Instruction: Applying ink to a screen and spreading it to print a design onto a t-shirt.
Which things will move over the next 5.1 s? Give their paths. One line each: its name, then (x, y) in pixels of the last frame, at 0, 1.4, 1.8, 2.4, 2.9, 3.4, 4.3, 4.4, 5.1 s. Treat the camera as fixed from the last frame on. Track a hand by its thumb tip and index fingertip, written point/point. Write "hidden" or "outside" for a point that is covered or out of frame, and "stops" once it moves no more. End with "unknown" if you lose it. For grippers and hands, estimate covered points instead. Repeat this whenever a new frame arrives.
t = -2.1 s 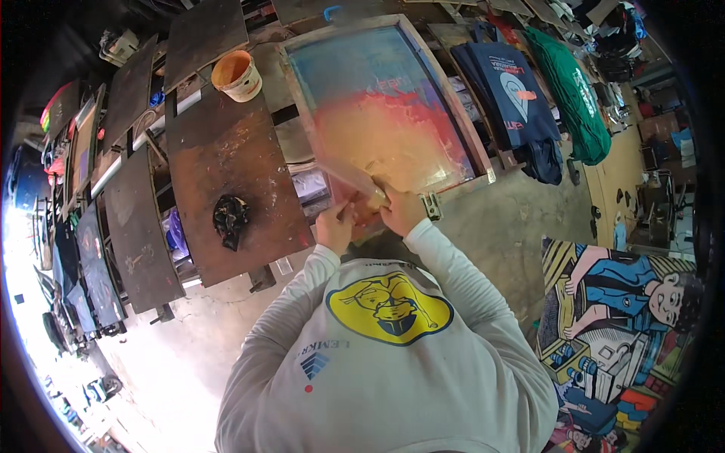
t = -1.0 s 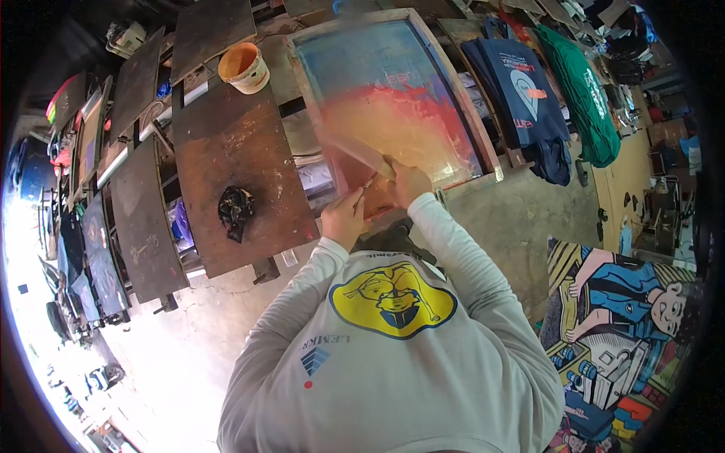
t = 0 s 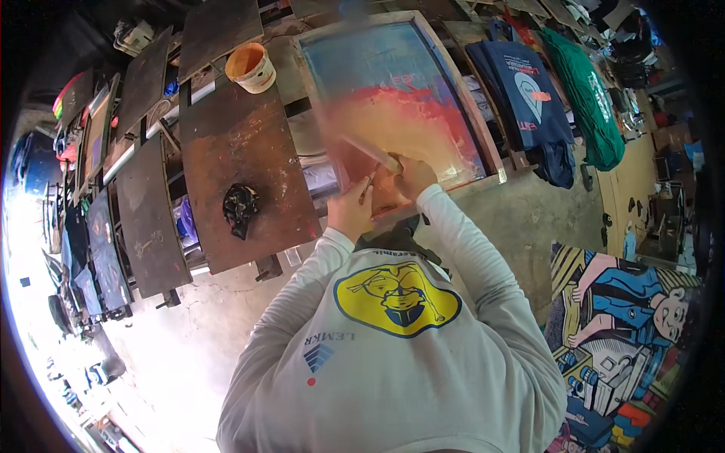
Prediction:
wooden squeegee: (370, 157) (374, 181) (381, 163) (391, 170) (392, 149) (396, 142) (410, 144) (414, 144) (442, 151)
thin ink spatula stick: (369, 183) (361, 188) (368, 180) (362, 184) (358, 191) (344, 176) (356, 167) (358, 167) (365, 175)
left hand: (370, 189)/(366, 179) (355, 202)/(366, 189) (359, 203)/(364, 190) (362, 192)/(356, 196) (349, 204)/(348, 208) (318, 203)/(326, 206) (335, 191)/(341, 193) (341, 190)/(346, 193) (365, 182)/(370, 179)
right hand: (398, 175)/(393, 153) (406, 200)/(397, 175) (413, 178)/(404, 159) (415, 190)/(407, 163) (416, 171)/(409, 146) (415, 153)/(430, 149) (427, 155)/(443, 158) (433, 152)/(444, 155) (464, 164)/(471, 170)

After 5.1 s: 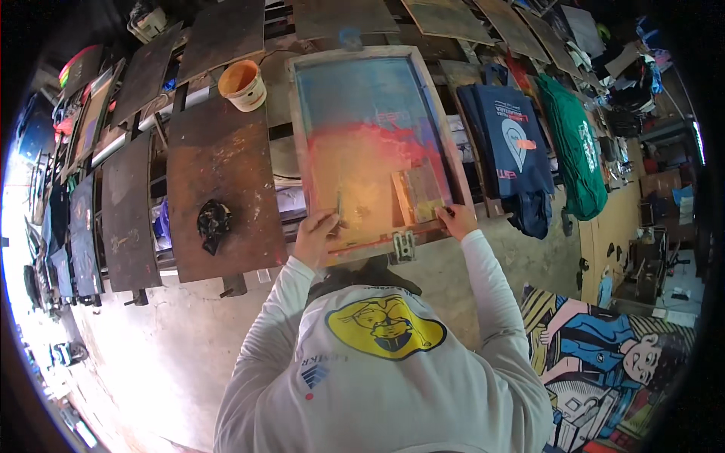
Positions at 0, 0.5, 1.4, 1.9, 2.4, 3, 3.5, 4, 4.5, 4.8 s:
wooden squeegee: (417, 195) (417, 195) (417, 195) (417, 195) (417, 195) (420, 196) (416, 174) (432, 176) (367, 200) (369, 193)
thin ink spatula stick: (338, 210) (364, 181) (264, 124) (238, 72) stops
left hand: (336, 217)/(342, 215) (378, 215)/(379, 209) (277, 170)/(273, 153) (258, 200)/(256, 188) (287, 199)/(292, 195) (420, 250)/(428, 232) (397, 262)/(399, 244) (370, 230)/(373, 221) (352, 188)/(353, 163) (352, 199)/(350, 179)
right hand: (439, 208)/(446, 214) (415, 214)/(414, 207) (289, 154)/(285, 151) (257, 96)/(254, 105) (343, 188)/(337, 188) (447, 219)/(457, 200) (449, 196)/(445, 192) (463, 217)/(438, 209) (399, 191)/(381, 175) (387, 199)/(377, 174)

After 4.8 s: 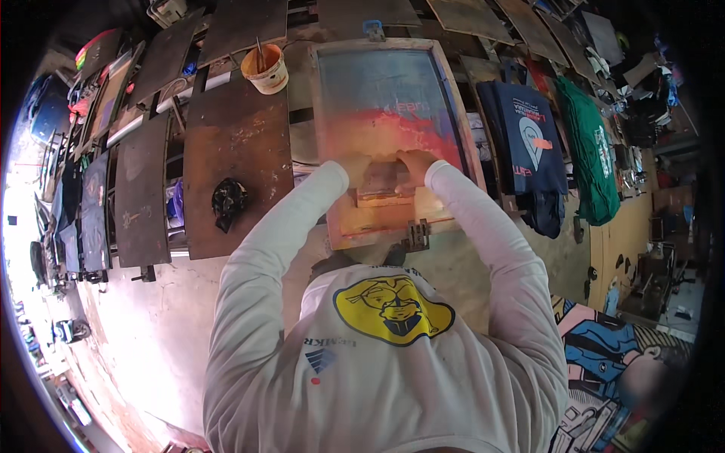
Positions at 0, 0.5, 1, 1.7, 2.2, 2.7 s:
wooden squeegee: (385, 181) (384, 178) (387, 169) (375, 199) stops
left hand: (368, 185)/(368, 165) (368, 189)/(366, 160) (365, 177)/(367, 165) (362, 214)/(363, 191) (314, 181)/(336, 169) (299, 181)/(326, 166)
right hand: (404, 188)/(394, 163) (396, 188)/(394, 157) (402, 177)/(400, 158) (392, 209)/(383, 189) (395, 205)/(384, 189) (401, 203)/(389, 184)

